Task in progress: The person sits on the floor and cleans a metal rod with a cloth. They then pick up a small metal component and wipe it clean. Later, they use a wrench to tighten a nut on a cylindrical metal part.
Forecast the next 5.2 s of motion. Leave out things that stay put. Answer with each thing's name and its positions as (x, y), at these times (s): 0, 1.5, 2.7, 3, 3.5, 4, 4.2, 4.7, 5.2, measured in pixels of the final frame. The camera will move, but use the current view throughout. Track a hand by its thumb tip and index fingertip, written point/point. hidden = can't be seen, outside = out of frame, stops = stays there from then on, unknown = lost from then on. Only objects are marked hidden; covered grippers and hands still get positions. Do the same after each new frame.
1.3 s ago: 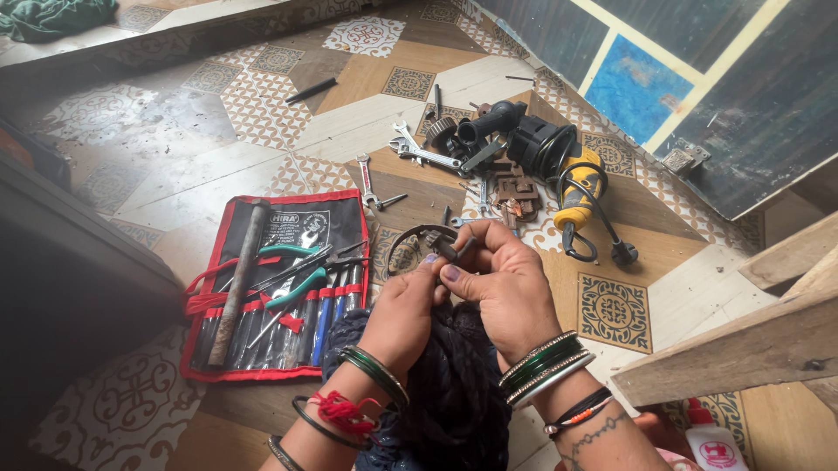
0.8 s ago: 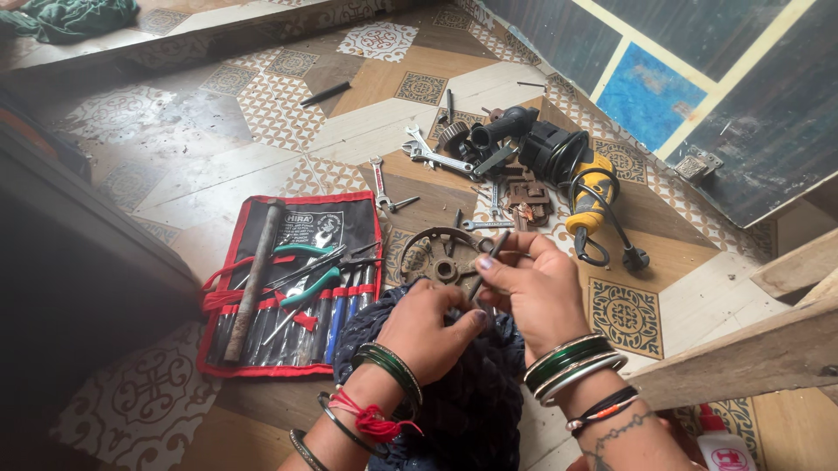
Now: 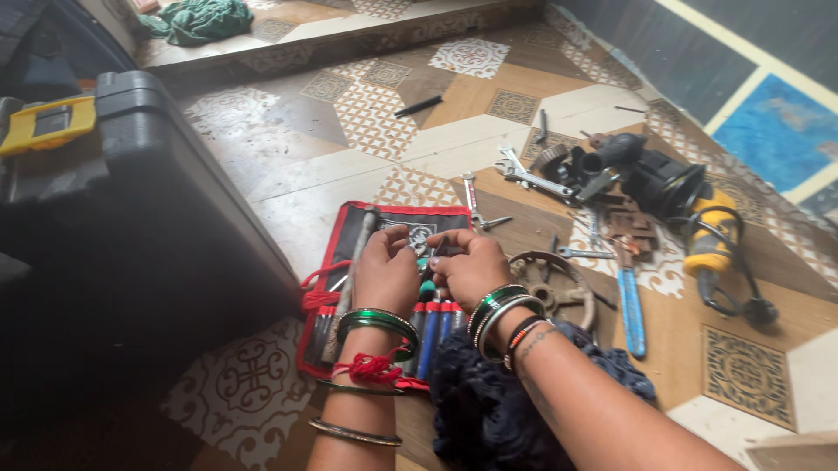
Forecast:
dark navy cloth: (504, 399) (504, 399) (504, 399) (553, 398) (551, 410) (573, 461) outside outside (580, 461)
dark pointed metal rod: (554, 245) (554, 245) (554, 245) (551, 269) (614, 303) (684, 392) (681, 414) (696, 421) (697, 421)
rusty spoked metal wheel: (546, 293) (535, 297) (462, 220) stops
left hand: (407, 248)/(403, 229) (526, 306)/(488, 269) (490, 261)/(469, 231) (572, 340)/(538, 317) (573, 321)/(550, 323) (683, 417)/(657, 390) (698, 440)/(674, 413) (696, 468)/(709, 425) (674, 447)/(668, 408)
right hand: (432, 260)/(428, 244) (559, 281)/(573, 282) (537, 266)/(571, 251) (568, 283)/(578, 281) (628, 340)/(615, 316) (683, 410)/(655, 379) (688, 417)/(663, 397) (690, 387)/(676, 394) (714, 387)/(707, 387)

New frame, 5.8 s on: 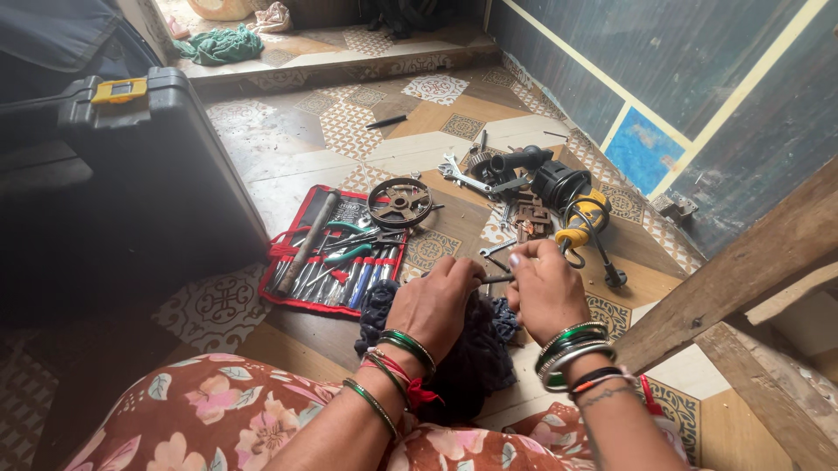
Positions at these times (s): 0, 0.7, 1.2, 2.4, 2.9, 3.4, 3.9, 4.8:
dark navy cloth: (461, 360) (461, 371) (473, 365) (470, 309) (457, 318) (457, 317) (462, 314) (462, 308)
dark pointed metal rod: (498, 279) (487, 295) (481, 290) (478, 246) (465, 254) (472, 278) (485, 257) (528, 252)
left hand: (468, 283)/(471, 274) (476, 288)/(478, 270) (478, 277)/(479, 265) (471, 232)/(472, 221) (456, 222)/(454, 220) (464, 230)/(461, 238) (465, 240)/(468, 248) (512, 286)/(500, 283)
right hand: (513, 255)/(514, 258) (491, 286)/(479, 287) (482, 287)/(474, 286) (477, 254)/(464, 250) (473, 266)/(467, 259) (470, 299)/(487, 292) (494, 270)/(501, 274) (542, 238)/(535, 238)

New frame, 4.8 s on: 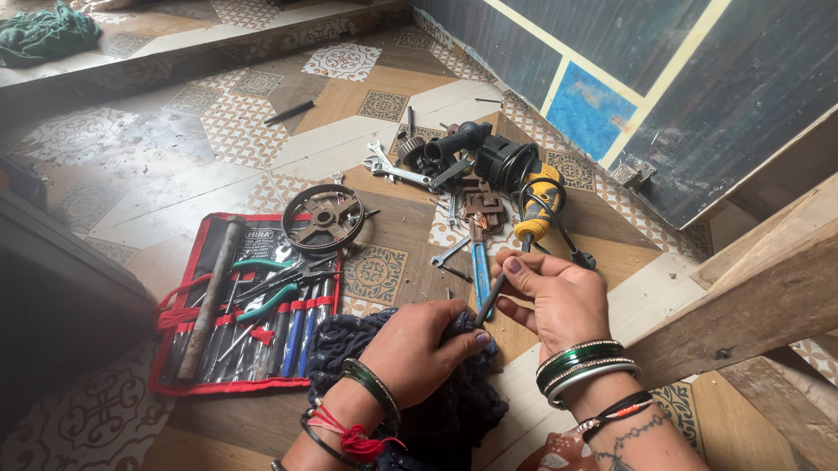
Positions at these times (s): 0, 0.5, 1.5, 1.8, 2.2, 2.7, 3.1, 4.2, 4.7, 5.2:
dark navy cloth: (426, 406) (429, 402) (434, 395) (430, 395) (421, 389) (399, 339) stops
dark pointed metal rod: (498, 285) (487, 284) (489, 278) (494, 274) (460, 289) (296, 284) (275, 288) (249, 282) (246, 288) hidden
teal-handled pliers: (278, 281) (278, 281) (278, 281) (278, 281) (278, 281) (278, 281) (278, 281) (278, 281) (264, 265) (260, 255)
left hand: (486, 341)/(468, 332) (468, 324)/(448, 324) (448, 301)/(451, 293) (445, 300)/(448, 296) (408, 333)/(390, 312) (229, 329)/(246, 301) (230, 359)/(218, 272) (206, 290)/(203, 275) (212, 291)/(202, 273) (212, 271)/(199, 266)
right hand: (511, 261)/(501, 261) (509, 265)/(526, 264) (488, 264)/(492, 276) (504, 268)/(501, 259) (480, 260)/(468, 267) (309, 253)/(326, 237) (288, 259)/(301, 250) (257, 252)/(270, 245) (247, 259)/(258, 253) (238, 270)/(255, 254)

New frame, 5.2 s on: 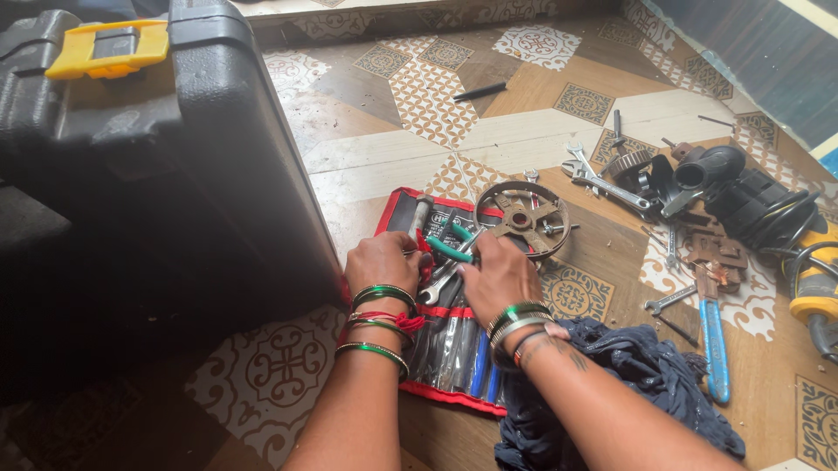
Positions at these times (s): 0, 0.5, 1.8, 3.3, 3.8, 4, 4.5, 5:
dark navy cloth: (622, 386) (622, 386) (622, 386) (630, 451) outside outside outside outside
small silver spanner: (670, 300) (670, 300) hidden hidden hidden hidden (751, 358) (755, 372)
teal-handled pliers: (454, 246) (471, 256) stops
left hand: (425, 256)/(411, 248) (425, 262)/(416, 251) (628, 301)/(636, 250) (659, 381)/(620, 347) (727, 355)/(706, 343) (759, 395)/(728, 379) (765, 429)/(737, 412) (738, 408)/(718, 376)
right hand: (461, 265)/(480, 253) (458, 317)/(443, 283) (688, 315)/(675, 304) (683, 293)/(685, 291) (751, 343)/(740, 330) (781, 342)/(772, 333) (810, 365)/(800, 356) outside/(836, 388)

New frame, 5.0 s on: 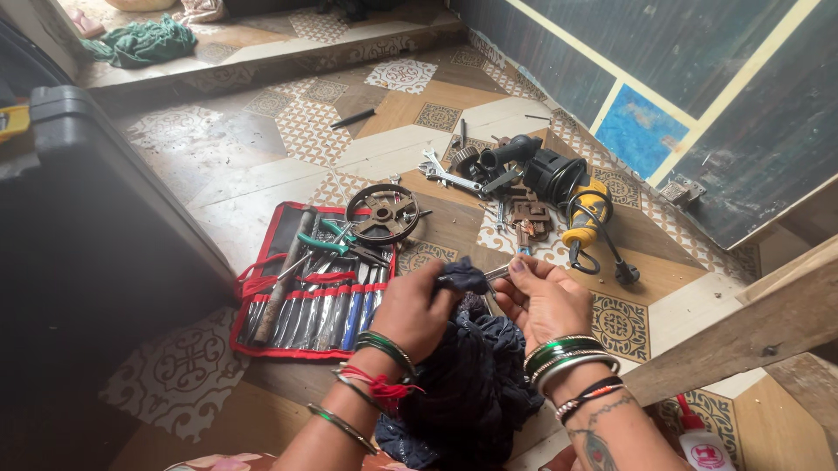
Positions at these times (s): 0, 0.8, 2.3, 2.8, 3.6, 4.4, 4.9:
dark navy cloth: (465, 373) (450, 364) (458, 365) (457, 361) (456, 362) (456, 321) (456, 321)
small silver spanner: (496, 272) hidden hidden (440, 274) (435, 263) (321, 245) (311, 252)
left hand: (451, 286)/(446, 272) (445, 268)/(443, 272) (455, 270)/(443, 269) (418, 239)/(428, 263) (399, 227)/(407, 258) (310, 236)/(299, 213) (370, 213)/(358, 188)
right hand: (517, 263)/(518, 264) (458, 285)/(464, 285) (468, 273)/(474, 272) (445, 283)/(446, 302) (459, 276)/(458, 286) (324, 260)/(322, 249) (422, 219)/(430, 204)

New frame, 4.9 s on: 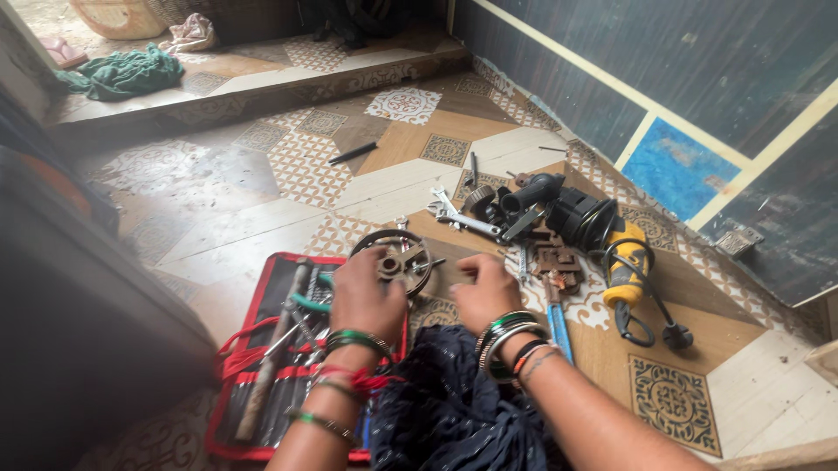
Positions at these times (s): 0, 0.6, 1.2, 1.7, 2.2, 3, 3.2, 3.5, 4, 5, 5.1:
dark navy cloth: (452, 399) (452, 399) (452, 399) (452, 399) (452, 399) (501, 438) (489, 429) (484, 423) (523, 463) stops
small silver spanner: (323, 323) (309, 333) stops
yellow and black power drill: (587, 222) (587, 222) (597, 230) (598, 223) (609, 254) (597, 255) stops
cylindrical motor armature: (484, 202) (484, 202) (489, 206) (490, 226) (506, 295) (507, 308) (507, 311) (507, 318) (570, 341) (521, 360) (518, 358)
silver adjustable wrench: (463, 221) (463, 221) (459, 215) (465, 224) (459, 290) stops
silver open-ended spanner: (446, 204) (446, 204) (456, 203) (477, 210) (480, 280) stops
left hand: (394, 282)/(380, 251) (514, 229)/(503, 191) (529, 229)/(506, 210) (507, 258)/(512, 230) (521, 340)/(532, 303) (483, 369)/(455, 345) (465, 349)/(444, 340) (444, 319)/(442, 301) (560, 361)/(560, 323) (508, 339)/(521, 334) (499, 335)/(507, 334)
right hand: (454, 287)/(463, 267) (530, 246)/(556, 198) (537, 242)/(533, 187) (547, 257)/(527, 229) (572, 321)/(549, 311) (486, 315)/(512, 282) (492, 315)/(511, 293) (501, 347)/(518, 300) (581, 322)/(530, 311) (551, 323)/(540, 318) (531, 336)/(524, 324)

